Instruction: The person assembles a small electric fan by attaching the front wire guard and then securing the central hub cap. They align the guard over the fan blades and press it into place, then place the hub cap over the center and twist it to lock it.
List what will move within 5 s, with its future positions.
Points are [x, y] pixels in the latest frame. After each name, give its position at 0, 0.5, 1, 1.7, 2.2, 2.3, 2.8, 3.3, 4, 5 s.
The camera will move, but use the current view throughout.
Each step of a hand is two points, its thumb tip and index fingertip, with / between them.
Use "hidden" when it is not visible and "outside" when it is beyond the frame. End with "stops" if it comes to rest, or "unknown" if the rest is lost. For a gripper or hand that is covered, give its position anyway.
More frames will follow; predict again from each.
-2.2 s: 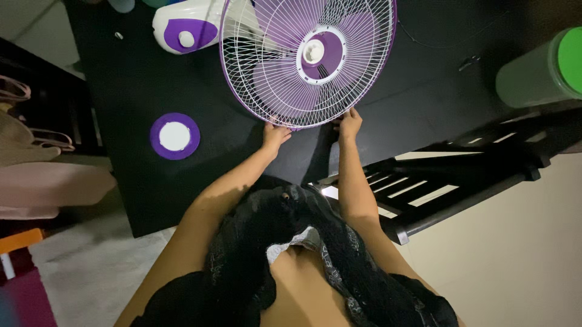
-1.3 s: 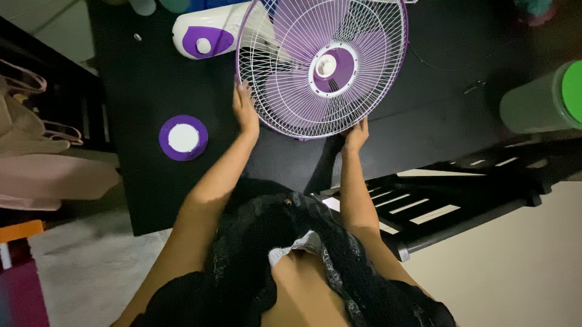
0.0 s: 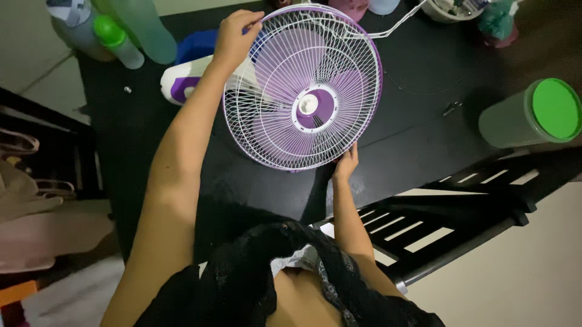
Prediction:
left hand: [260, 26]/[261, 13] [285, 13]/[282, 11] [288, 12]/[287, 8] [314, 46]/[299, 5] [311, 40]/[295, 7] [311, 40]/[295, 7] [313, 39]/[296, 5] [314, 40]/[297, 6] stops
right hand: [346, 147]/[352, 136] [347, 150]/[356, 138] [347, 150]/[356, 142] [346, 149]/[354, 140] [353, 145]/[355, 139] [354, 144]/[356, 138] [362, 135]/[360, 131] [368, 124]/[364, 123] [372, 116]/[367, 116] [377, 110]/[372, 113]

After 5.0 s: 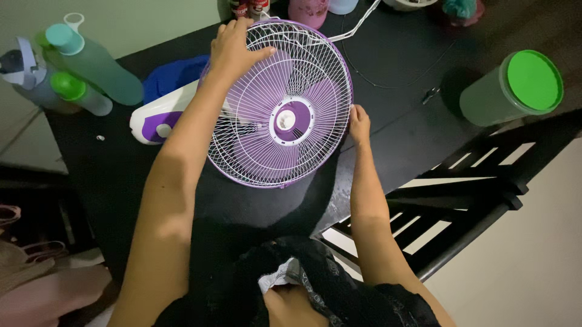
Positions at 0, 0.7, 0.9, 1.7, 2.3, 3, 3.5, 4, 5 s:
right hand: [353, 106]/[349, 109] [352, 94]/[347, 100] [355, 93]/[351, 94] [352, 84]/[349, 84] [351, 88]/[348, 85] [348, 100]/[345, 95] [345, 127]/[346, 122] [349, 122]/[346, 123] [353, 112]/[347, 113]

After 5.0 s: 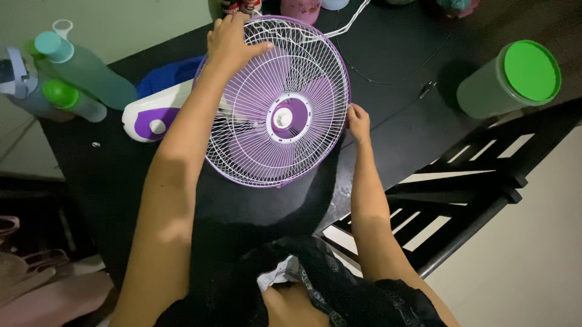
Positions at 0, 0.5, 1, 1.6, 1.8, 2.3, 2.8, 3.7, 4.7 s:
left hand: [269, 48]/[246, 17] [263, 51]/[241, 19] [262, 51]/[243, 18] [265, 52]/[255, 18] [266, 52]/[256, 17] stops
right hand: [350, 106]/[344, 107] [350, 99]/[347, 108] [351, 96]/[346, 110] [352, 87]/[347, 88] [351, 86]/[348, 96] [349, 87]/[343, 99] [349, 96]/[343, 102] [348, 100]/[343, 98] [343, 120]/[339, 118]

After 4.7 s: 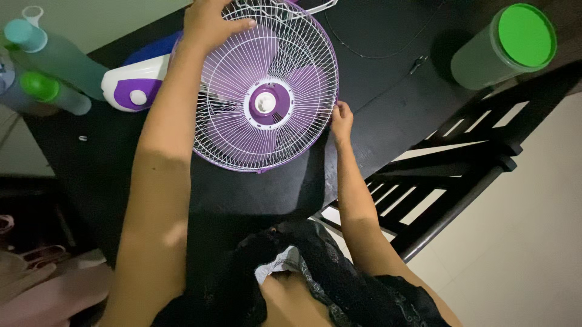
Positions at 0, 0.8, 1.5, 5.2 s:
right hand: [335, 104]/[331, 102] [337, 97]/[333, 98] [336, 94]/[332, 91] [317, 135]/[317, 131]

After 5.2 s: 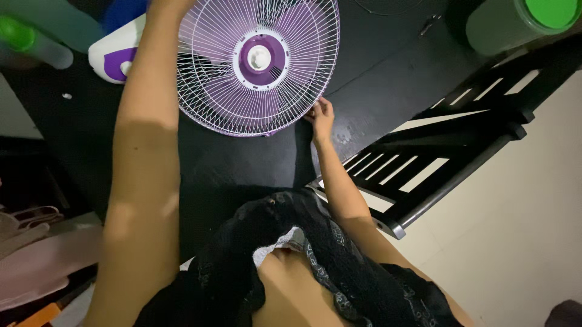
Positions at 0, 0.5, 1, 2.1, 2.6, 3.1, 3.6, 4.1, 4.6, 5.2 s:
round wire fan guard with purple rim: [257, 53] [258, 52] [252, 56] [235, 55] [227, 57] [219, 45] [208, 55] [214, 51] stops
purple and white hub cap: [169, 180] [169, 180] [169, 180] [169, 180] [169, 180] [169, 180] [169, 180] [162, 151] [212, 127] [247, 94]
right hand: [316, 102]/[316, 98] [317, 101]/[315, 96] [312, 106]/[314, 96] [309, 107]/[314, 93] outside outside [192, 108]/[172, 94] [200, 177]/[180, 160] [238, 133]/[234, 122] [247, 110]/[263, 66]

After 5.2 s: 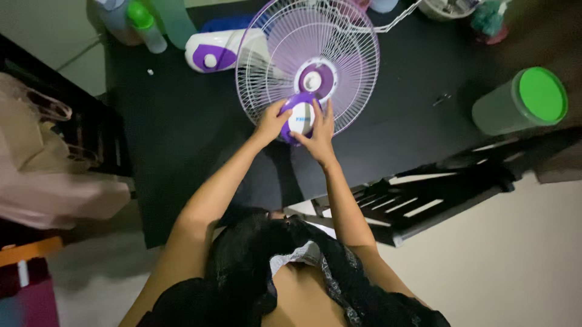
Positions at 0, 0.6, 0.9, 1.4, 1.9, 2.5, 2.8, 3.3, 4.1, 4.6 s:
purple and white hub cap: [300, 118] [309, 118] [316, 107] [315, 87] [313, 83] [313, 85] [314, 79] stops
left hand: [291, 111]/[289, 100] [301, 115]/[303, 98] [297, 112]/[300, 91] [294, 99]/[294, 73] [298, 100]/[296, 69] [302, 107]/[297, 68] [302, 107]/[294, 66] [301, 96]/[295, 65] [251, 63]/[220, 50] [248, 64]/[234, 59]
right hand: [292, 133]/[316, 101] [297, 129]/[328, 101] [306, 112]/[341, 94] [311, 87]/[343, 77] [306, 94]/[332, 75] [302, 101]/[332, 78] [301, 94]/[333, 75] [306, 97]/[334, 84] [295, 102]/[330, 73] [291, 100]/[327, 75]

